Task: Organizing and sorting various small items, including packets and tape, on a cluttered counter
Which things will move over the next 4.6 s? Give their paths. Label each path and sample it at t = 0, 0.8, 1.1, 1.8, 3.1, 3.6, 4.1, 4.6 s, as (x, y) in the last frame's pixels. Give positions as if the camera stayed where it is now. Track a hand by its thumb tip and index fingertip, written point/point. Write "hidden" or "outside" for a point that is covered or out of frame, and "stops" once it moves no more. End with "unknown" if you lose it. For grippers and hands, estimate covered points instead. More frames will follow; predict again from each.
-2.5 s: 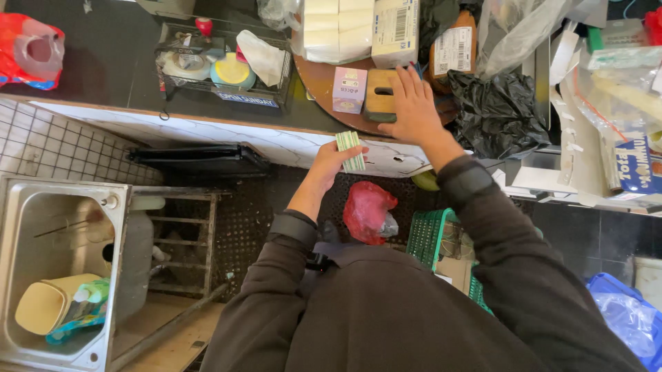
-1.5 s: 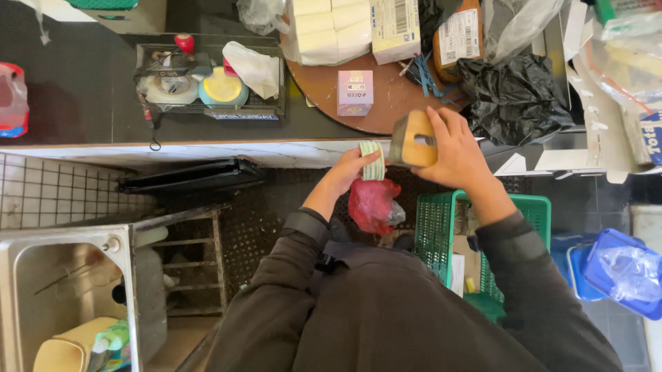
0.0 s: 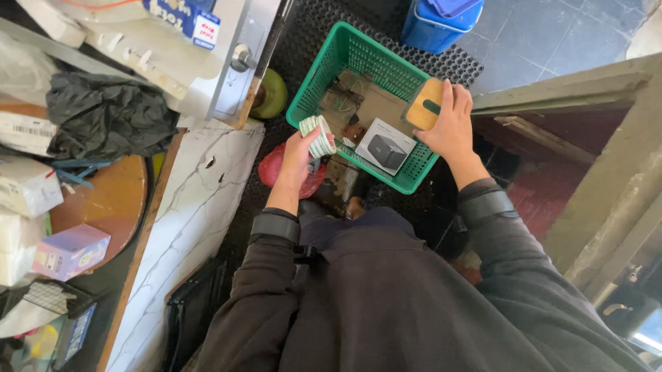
small box with slotted wooden lid: (427, 104) (418, 112) (423, 113) (416, 101) hidden hidden (413, 109) (413, 109)
stack of green-white tape rolls: (318, 136) (375, 104) (385, 99) (412, 92) (406, 87) (407, 89) (400, 108) (411, 99)
left hand: (318, 128)/(323, 124) (376, 87)/(384, 101) (382, 86)/(391, 102) (411, 81)/(417, 92) (406, 80)/(410, 90) (407, 83)/(411, 93) (402, 120)/(401, 110) (408, 119)/(404, 112)
right hand: (415, 132)/(447, 80) (414, 124)/(442, 83) (420, 123)/(443, 89) (419, 109)/(429, 82) (418, 95)/(425, 83) (425, 94)/(427, 88) (411, 100)/(403, 104) (408, 105)/(416, 93)

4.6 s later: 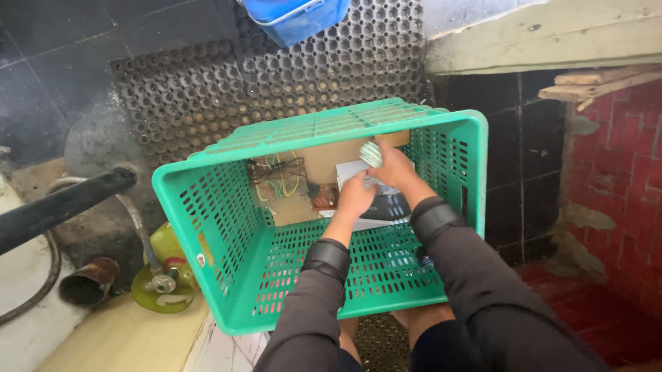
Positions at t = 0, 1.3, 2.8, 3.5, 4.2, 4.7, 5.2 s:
stack of green-white tape rolls: (371, 155) hidden (387, 178) stops
left hand: (378, 187)/(370, 173) (375, 143)/(368, 137) (319, 204)/(320, 197) outside outside outside outside
right hand: (369, 170)/(376, 140) (391, 165)/(376, 151) (338, 215)/(350, 191) outside/(83, 360) unknown

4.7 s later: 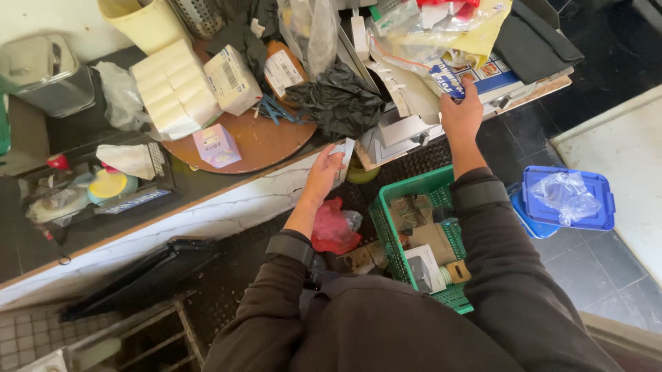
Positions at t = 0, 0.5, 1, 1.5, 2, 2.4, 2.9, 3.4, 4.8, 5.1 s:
yellow padded envelope: (478, 36) (478, 36) (474, 9) outside outside outside outside (277, 76) (46, 254) (47, 250)
left hand: (337, 154)/(333, 145) (348, 134)/(354, 130) (355, 109)/(360, 111) (367, 95)/(371, 100) (388, 83)/(393, 87) (388, 84)/(394, 86) (349, 103)/(351, 97) (251, 210)/(254, 200) outside outside
right hand: (441, 94)/(463, 74) (461, 64)/(482, 54) (473, 28)/(481, 37) (468, 20)/(474, 19) outside outside outside (293, 75)/(289, 38) (66, 279)/(71, 268) (62, 276)/(78, 257)

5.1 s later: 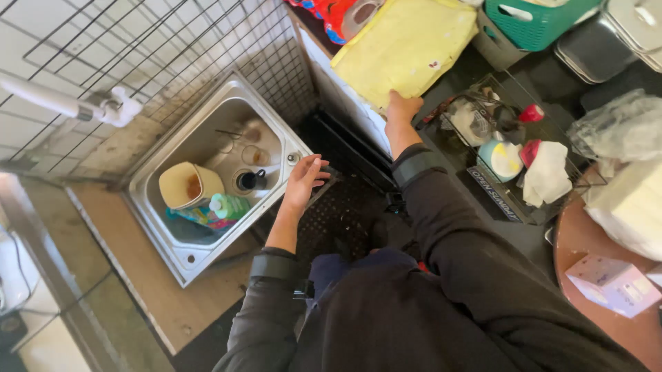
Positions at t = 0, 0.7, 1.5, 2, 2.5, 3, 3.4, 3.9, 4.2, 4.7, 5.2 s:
worn black strap with ring: (432, 116) (432, 116) (477, 98) (505, 103) (499, 114) (516, 68) (529, 64) (535, 74) (535, 69) (531, 90) (544, 126)
dark tool with red knob: (531, 114) (531, 114) (531, 114) (531, 114) (544, 98) (592, 82) (598, 75) outside outside outside hidden
left hand: (317, 160)/(320, 155) (408, 126)/(410, 121) (483, 97)/(482, 89) (503, 95)/(508, 86) (493, 111)/(500, 103) (524, 55)/(525, 54) (560, 35)/(560, 34) (582, 32)/(583, 31) (582, 23)/(582, 21) (546, 50)/(544, 48) (558, 95)/(554, 93)
right hand: (394, 90)/(412, 92) (448, 149)/(453, 139) (509, 130)/(519, 108) (540, 126)/(549, 129) (524, 112)/(538, 119) (544, 118)/(576, 108) (534, 134)/(553, 120) (496, 107)/(510, 88) (487, 93)/(502, 84) (539, 93)/(535, 88) (572, 109)/(583, 106)

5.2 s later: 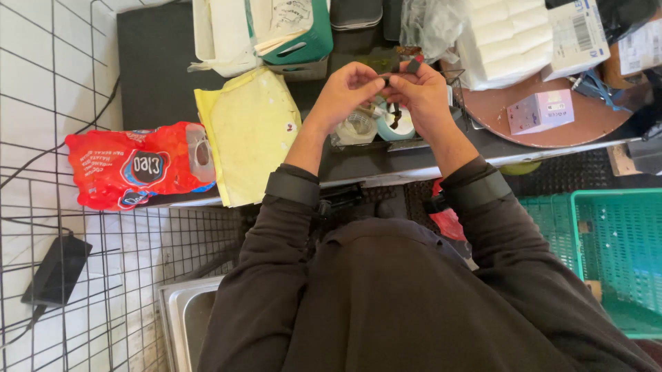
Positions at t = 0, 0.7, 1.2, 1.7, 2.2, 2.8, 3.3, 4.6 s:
worn black strap with ring: (393, 91) (434, 72) (441, 74) (424, 104) (423, 105) (421, 107) (426, 104) (401, 63)
left hand: (377, 81)/(374, 78) (396, 88)/(393, 85) (405, 87)/(412, 73) (416, 85)/(423, 68) (415, 88)/(421, 67) (413, 82)/(413, 79) (391, 54)/(394, 63) (317, 21)/(331, 28)
right hand: (396, 78)/(399, 67) (433, 83)/(439, 67) (437, 85)/(445, 73) (435, 91)/(440, 61) (431, 85)/(431, 79) (429, 82)/(425, 84) (421, 93)/(420, 81) (458, 82)/(454, 72)

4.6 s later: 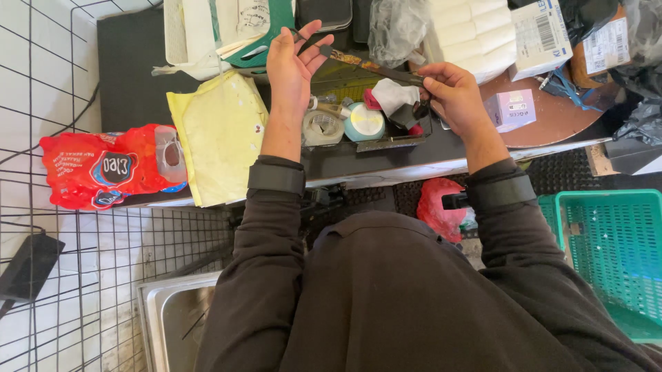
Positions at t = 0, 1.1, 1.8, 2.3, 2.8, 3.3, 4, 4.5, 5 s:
worn black strap with ring: (367, 65) (399, 74) (384, 77) (380, 79) (380, 82) (397, 89) stops
left hand: (282, 29)/(297, 35) (343, 43)/(346, 44) (357, 50)/(363, 50) (361, 48)/(371, 47) (368, 44)/(377, 45) (375, 53)/(377, 55) (370, 49)/(375, 49) (368, 53)/(375, 54) (369, 61)/(372, 54)
right hand: (425, 81)/(421, 71) (436, 62)/(435, 53) (386, 85)/(392, 68) (385, 86)/(388, 72) (383, 85)/(386, 70) (402, 76)/(403, 67) (394, 85)/(397, 65) (402, 77)/(394, 69) (404, 74)/(396, 70)

